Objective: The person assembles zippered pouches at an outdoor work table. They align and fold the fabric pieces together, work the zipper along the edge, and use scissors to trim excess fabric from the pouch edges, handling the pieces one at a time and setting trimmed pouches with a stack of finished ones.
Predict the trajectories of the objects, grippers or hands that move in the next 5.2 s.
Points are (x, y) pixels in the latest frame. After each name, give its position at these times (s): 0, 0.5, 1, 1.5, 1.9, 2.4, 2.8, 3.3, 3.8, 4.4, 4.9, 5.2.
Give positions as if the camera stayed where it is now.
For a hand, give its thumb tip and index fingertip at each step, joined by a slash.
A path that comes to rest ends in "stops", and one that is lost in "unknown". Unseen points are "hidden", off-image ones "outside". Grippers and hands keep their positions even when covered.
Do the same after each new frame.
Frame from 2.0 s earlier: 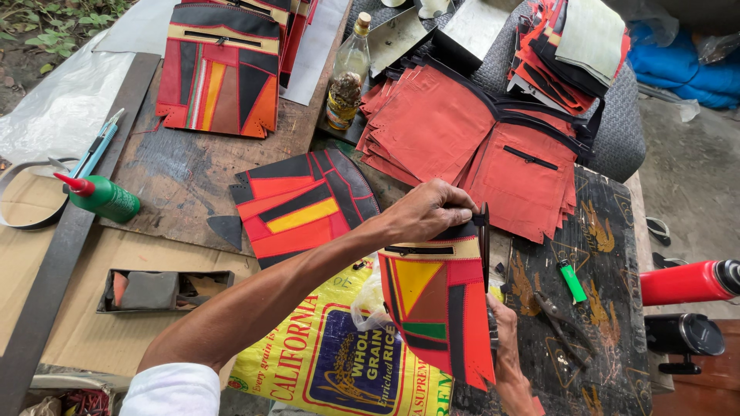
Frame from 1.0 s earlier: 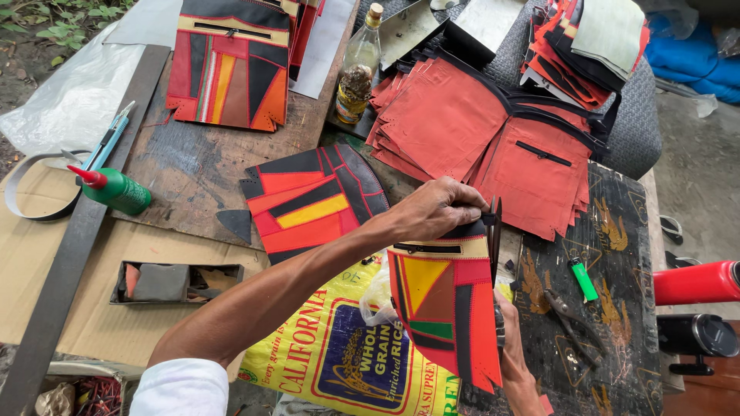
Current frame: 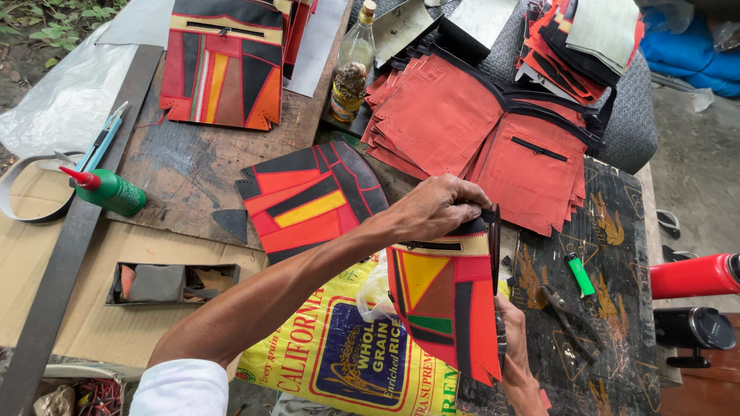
patchwork zippered pouch: (442, 295) (444, 295) (395, 288) (413, 301) (424, 286) (389, 263) (372, 235) (368, 200) (366, 239) (380, 266) (386, 265) (386, 266)
black-handled scissors: (497, 277) (500, 280) (472, 281) (476, 292) (480, 304) (490, 329) stops
left hand: (478, 212)/(491, 205) (477, 213)/(491, 209) (453, 218)/(452, 214) (459, 218)/(454, 215) (337, 167)/(320, 148) (347, 206)/(358, 186) (368, 225)/(387, 219) (379, 160)/(390, 150) (387, 225)/(393, 217) (430, 272)/(431, 262) (438, 253)/(435, 250) (439, 252)/(443, 246)
right hand: (478, 306)/(473, 300) (483, 308)/(481, 317) (473, 300)/(482, 285) (432, 279)/(438, 253) (471, 275)/(470, 247) (528, 274)/(494, 242) (431, 233)/(424, 227) (372, 267)/(364, 257) (390, 302)/(389, 295) (446, 292)/(442, 279) (473, 251)/(464, 242) (463, 250)/(457, 239)

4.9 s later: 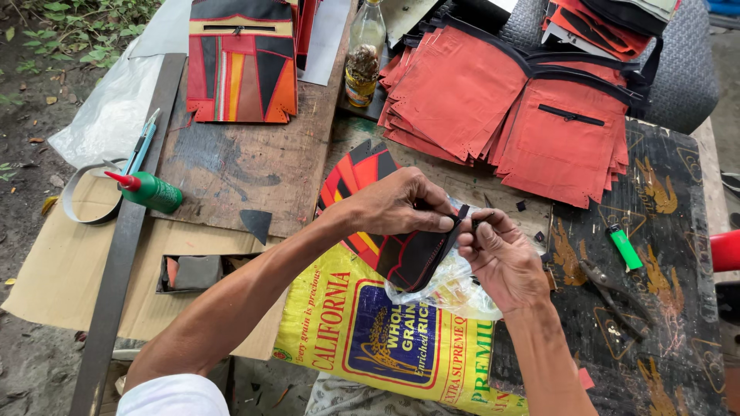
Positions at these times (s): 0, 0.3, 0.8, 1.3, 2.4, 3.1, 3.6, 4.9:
patchwork zippered pouch: (399, 243) (398, 243) (398, 244) (401, 242) (397, 266) (403, 296) stops
small black zipper slider: (467, 224) (459, 219) (459, 219) hidden hidden (450, 211) (450, 216) (453, 218)
left hand: (449, 227)/(447, 225) (450, 226)/(455, 220) (445, 226)/(446, 224) (450, 213)/(452, 211) (405, 171)/(410, 173) (436, 223)/(437, 223) (436, 228)/(436, 227) (446, 216)/(446, 219)
right hand: (488, 224)/(479, 216) (475, 222)/(469, 212) (474, 223)/(468, 212) (465, 218)/(466, 203) (469, 208)/(464, 192) (464, 242)/(478, 202) (459, 243)/(463, 196) (466, 231)/(470, 213)

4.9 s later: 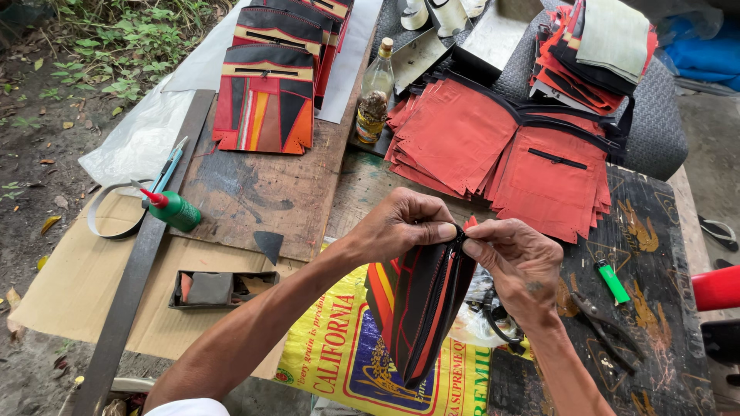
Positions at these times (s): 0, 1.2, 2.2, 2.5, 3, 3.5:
left hand: (454, 231)/(453, 236) (451, 231)/(454, 238) (452, 232)/(451, 237) (458, 228)/(455, 235) (455, 221)/(454, 226) (457, 205)/(456, 213)
right hand: (470, 246)/(474, 231) (469, 250)/(472, 234) (467, 245)/(470, 236) (470, 235)/(471, 235) (467, 266)/(481, 228) (470, 234)/(473, 234)

